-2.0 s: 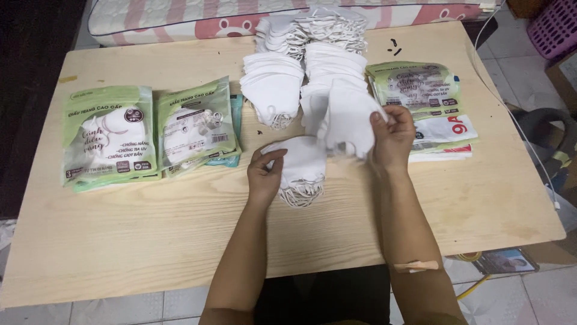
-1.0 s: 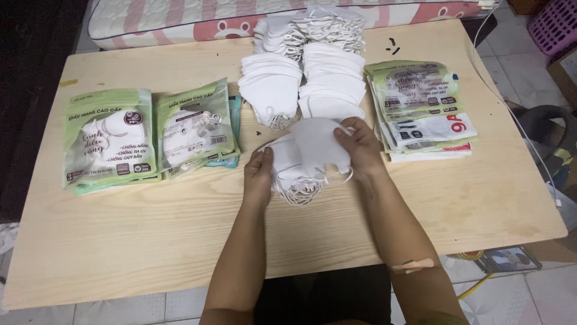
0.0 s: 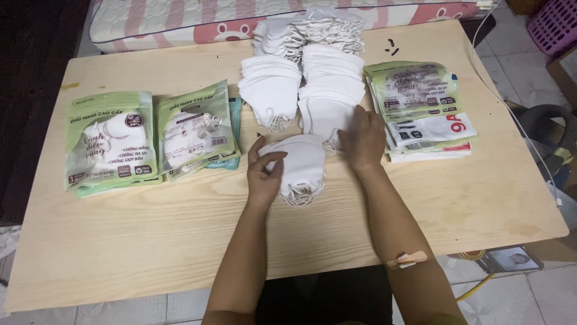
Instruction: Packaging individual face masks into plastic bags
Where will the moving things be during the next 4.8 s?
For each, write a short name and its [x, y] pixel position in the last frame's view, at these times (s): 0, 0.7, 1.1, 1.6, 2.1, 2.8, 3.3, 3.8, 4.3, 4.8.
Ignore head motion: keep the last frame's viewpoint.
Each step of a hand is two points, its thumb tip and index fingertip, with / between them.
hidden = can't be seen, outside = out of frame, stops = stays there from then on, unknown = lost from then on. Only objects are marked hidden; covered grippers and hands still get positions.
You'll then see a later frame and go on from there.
stack of white face masks: [298, 169] [298, 169] [298, 170] [296, 170] [298, 183] [298, 169] [299, 169] [302, 177] [302, 170] [303, 169]
white face mask: [330, 119] [311, 149] [300, 160] [298, 160] hidden hidden hidden hidden hidden hidden
white face mask: hidden [333, 111] [333, 111] [328, 121] [309, 151] [299, 159] [300, 160] hidden hidden hidden
white face mask: hidden hidden hidden hidden [331, 113] [331, 113] [329, 120] [306, 150] [304, 157] [305, 157]
left hand: [282, 161]/[285, 154] [278, 156]/[285, 153] [277, 152]/[280, 147] [281, 156]/[278, 148] [280, 159]/[280, 146] [280, 157]/[277, 153] [281, 161]/[289, 158] [282, 155]/[285, 147] [272, 154]/[280, 149] [272, 152]/[283, 147]
right hand: [343, 133]/[357, 107] [328, 132]/[331, 124] [321, 136]/[324, 128] [348, 124]/[355, 116] [327, 133]/[331, 127] [338, 122]/[345, 113] [352, 119]/[359, 116] [326, 133]/[330, 123] [322, 139]/[326, 132] [321, 140]/[323, 134]

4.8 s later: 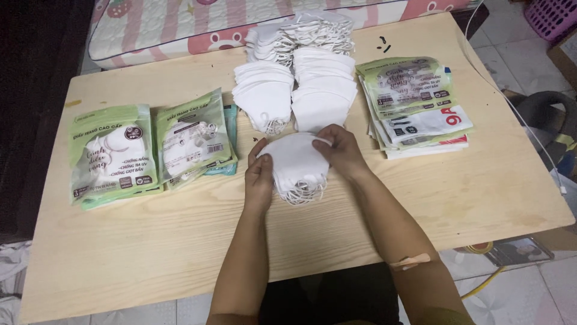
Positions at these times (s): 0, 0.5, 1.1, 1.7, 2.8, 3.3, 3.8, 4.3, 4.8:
stack of white face masks: [298, 172] [300, 170] [301, 168] [301, 176] [299, 170] [300, 174] [299, 169] [299, 167] [291, 135]
white face mask: [320, 110] [320, 110] [318, 119] [300, 154] [299, 162] hidden hidden hidden hidden
white face mask: hidden hidden hidden [321, 109] [318, 121] [301, 157] [300, 161] [300, 162] hidden
left hand: [266, 156]/[277, 151] [274, 158]/[277, 149] [276, 158]/[279, 150] [271, 157]/[278, 149] [273, 158]/[277, 150] [269, 156]/[277, 151] [276, 160]/[280, 153] [275, 158]/[279, 151] [279, 121]/[281, 118]
right hand: [315, 142]/[317, 136] [333, 124]/[342, 104] [333, 123]/[341, 118] [327, 141]/[324, 135] [330, 115]/[339, 110] [312, 148]/[312, 143] [318, 134]/[322, 127] [328, 123]/[332, 105] [335, 108]/[339, 101]

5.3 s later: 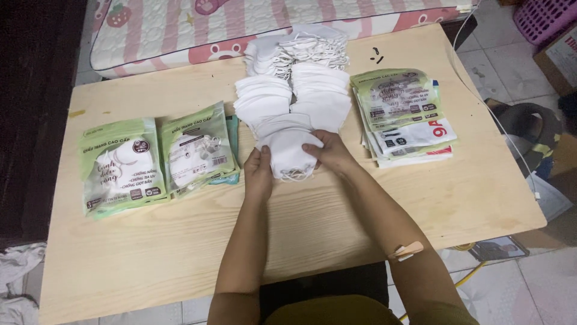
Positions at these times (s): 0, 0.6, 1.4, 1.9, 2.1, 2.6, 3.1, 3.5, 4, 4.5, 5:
stack of white face masks: [288, 152] [285, 188] [291, 194] [296, 195] stops
white face mask: [290, 151] [285, 187] [290, 194] hidden hidden hidden hidden hidden hidden hidden hidden
white face mask: hidden [292, 137] [322, 150] [302, 197] [302, 197] [298, 198] [299, 195] [296, 194] [297, 195] [296, 194] hidden
white face mask: hidden hidden hidden [289, 140] [289, 140] [289, 140] [289, 140] [289, 140] [289, 140] [316, 140] [298, 189]
left hand: [263, 146]/[268, 137] [260, 180]/[265, 175] [271, 179]/[276, 174] [270, 179]/[274, 171] [270, 181]/[274, 172] [273, 180]/[276, 172] [271, 179]/[275, 171] [277, 181]/[278, 172] [276, 181]/[278, 174] [274, 181]/[276, 173] [269, 178]/[275, 171]
right hand: [301, 145]/[304, 142] [302, 137]/[307, 123] [330, 149]/[344, 136] [315, 186]/[320, 178] [315, 187]/[321, 181] [308, 191]/[313, 185] [311, 187]/[317, 181] [307, 175]/[311, 169] [303, 145]/[304, 124] [342, 121]/[342, 118] [312, 178]/[312, 175]

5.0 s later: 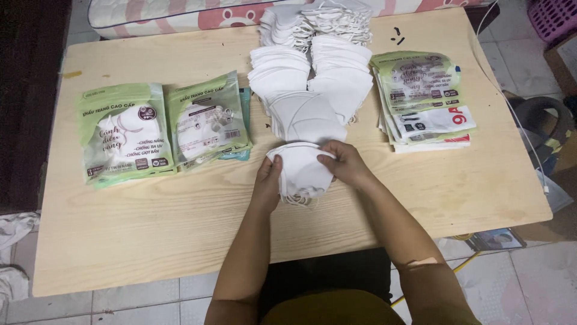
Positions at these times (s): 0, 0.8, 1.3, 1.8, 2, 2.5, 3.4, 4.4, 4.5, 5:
stack of white face masks: [302, 172] [302, 176] [305, 178] [308, 179] [310, 180] [307, 186] [314, 202] [314, 192] [312, 195] [313, 190]
white face mask: [314, 121] [331, 125] [311, 176] [310, 176] [312, 177] [305, 182] hidden hidden hidden hidden
white face mask: hidden [292, 120] [292, 120] [292, 120] [292, 120] [353, 168] hidden hidden hidden hidden
left hand: [276, 156]/[281, 149] [284, 160]/[285, 153] [282, 159]/[290, 153] [291, 164]/[294, 158] [294, 168]/[297, 161] [295, 165]/[299, 160] [293, 180]/[283, 157] [305, 205]/[280, 171] [302, 215]/[274, 171] [302, 204]/[280, 169]
right hand: [319, 158]/[319, 155] [343, 111]/[341, 107] [309, 158]/[307, 152] [302, 127]/[293, 117] [305, 129]/[297, 117] [347, 154]/[345, 138] [335, 207]/[327, 184] [317, 205]/[329, 169] [317, 208]/[339, 166] [315, 205]/[329, 163]

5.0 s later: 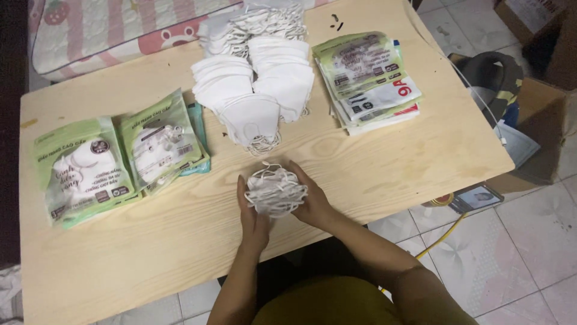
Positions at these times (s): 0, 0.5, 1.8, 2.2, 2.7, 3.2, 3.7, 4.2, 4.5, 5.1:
stack of white face masks: [275, 190] [274, 207] [269, 197] [281, 195] [267, 182] [268, 192] [266, 186] [258, 170] stops
left hand: [264, 207]/[240, 177] [243, 187]/[269, 182] [281, 217]/[244, 169] [302, 225]/[274, 172] [276, 220]/[251, 186] [260, 205]/[255, 180] [229, 179]/[231, 155] [247, 162]/[242, 153] [246, 160]/[243, 151] [248, 160]/[250, 149]
right hand: [281, 204]/[286, 161] [284, 200]/[280, 196] [277, 201]/[273, 182] [266, 205]/[260, 184] [269, 186]/[273, 173] [284, 195]/[276, 168] [275, 182]/[273, 167] [271, 154]/[261, 141] [277, 157]/[265, 143] [283, 149]/[274, 149]

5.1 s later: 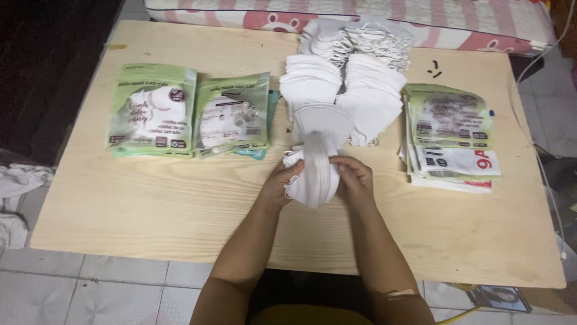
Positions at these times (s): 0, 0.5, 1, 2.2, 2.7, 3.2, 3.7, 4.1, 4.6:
right hand: [342, 164]/[333, 160] [334, 168]/[339, 144] [333, 172]/[332, 157] [336, 167]/[332, 157] [338, 163]/[330, 157] [336, 163]/[336, 148] [337, 162]/[333, 152] [332, 167]/[329, 155] [331, 167]/[327, 153]

